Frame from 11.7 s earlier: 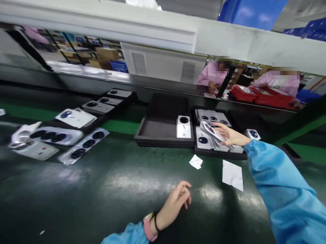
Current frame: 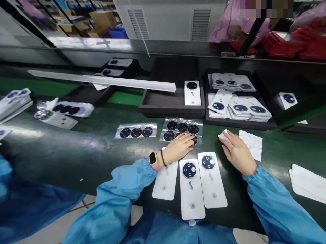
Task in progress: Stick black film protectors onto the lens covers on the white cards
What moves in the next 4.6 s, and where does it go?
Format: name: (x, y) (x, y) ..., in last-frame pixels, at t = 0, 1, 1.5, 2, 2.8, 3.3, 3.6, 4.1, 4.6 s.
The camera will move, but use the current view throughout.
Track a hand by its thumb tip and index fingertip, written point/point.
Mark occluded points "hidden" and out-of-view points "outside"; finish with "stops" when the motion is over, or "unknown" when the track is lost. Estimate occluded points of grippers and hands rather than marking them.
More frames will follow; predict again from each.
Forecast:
white card with lens cover: (212, 180) (214, 189) stops
left hand: (193, 148)/(193, 146) (188, 201)/(195, 196) (198, 150)/(197, 150) (198, 147)/(197, 148) (200, 148)/(199, 151) (199, 153)/(198, 155) (200, 149)/(198, 146) (198, 142)/(200, 142) (192, 138)/(193, 141)
right hand: (222, 144)/(215, 141) (212, 160)/(207, 160) (205, 146)/(202, 147) (200, 145)/(198, 149) (203, 143)/(201, 147) (202, 139)/(200, 143) (201, 138)/(199, 141) (202, 140)/(198, 139) (206, 152)/(199, 153)

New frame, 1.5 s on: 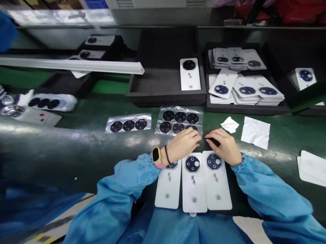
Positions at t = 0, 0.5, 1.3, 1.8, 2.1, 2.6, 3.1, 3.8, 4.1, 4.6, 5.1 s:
sheet of six black film protectors: (179, 122) (179, 122) (179, 122) (184, 123) (182, 125) stops
clear backing film: hidden hidden hidden hidden hidden hidden (196, 133) (186, 124) (186, 123) (176, 125) (174, 119)
left hand: (199, 142)/(197, 142) (198, 139)/(197, 140) (200, 140)/(200, 143) (199, 145)/(199, 147) (201, 141)/(198, 138) (198, 133)/(200, 133) (191, 129)/(193, 132) (176, 120)/(178, 120) (183, 124)/(184, 120) (161, 118)/(164, 119) (166, 126)/(168, 107)
right hand: (207, 137)/(203, 139) (200, 137)/(198, 141) (204, 134)/(202, 139) (202, 130)/(201, 134) (202, 128)/(199, 132) (203, 131)/(198, 130) (208, 144)/(200, 145) (206, 136)/(198, 137) (196, 129)/(193, 126) (191, 134)/(196, 122) (184, 139)/(193, 115)

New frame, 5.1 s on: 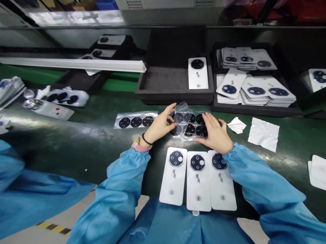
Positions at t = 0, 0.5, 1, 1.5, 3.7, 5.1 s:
clear backing film: (181, 117) (182, 120) (179, 121) (150, 122) hidden hidden
left hand: (174, 123)/(176, 104) (175, 119)/(176, 110) (171, 116)/(172, 118) (120, 117)/(121, 117) (54, 215)/(52, 210) (235, 129)/(233, 128)

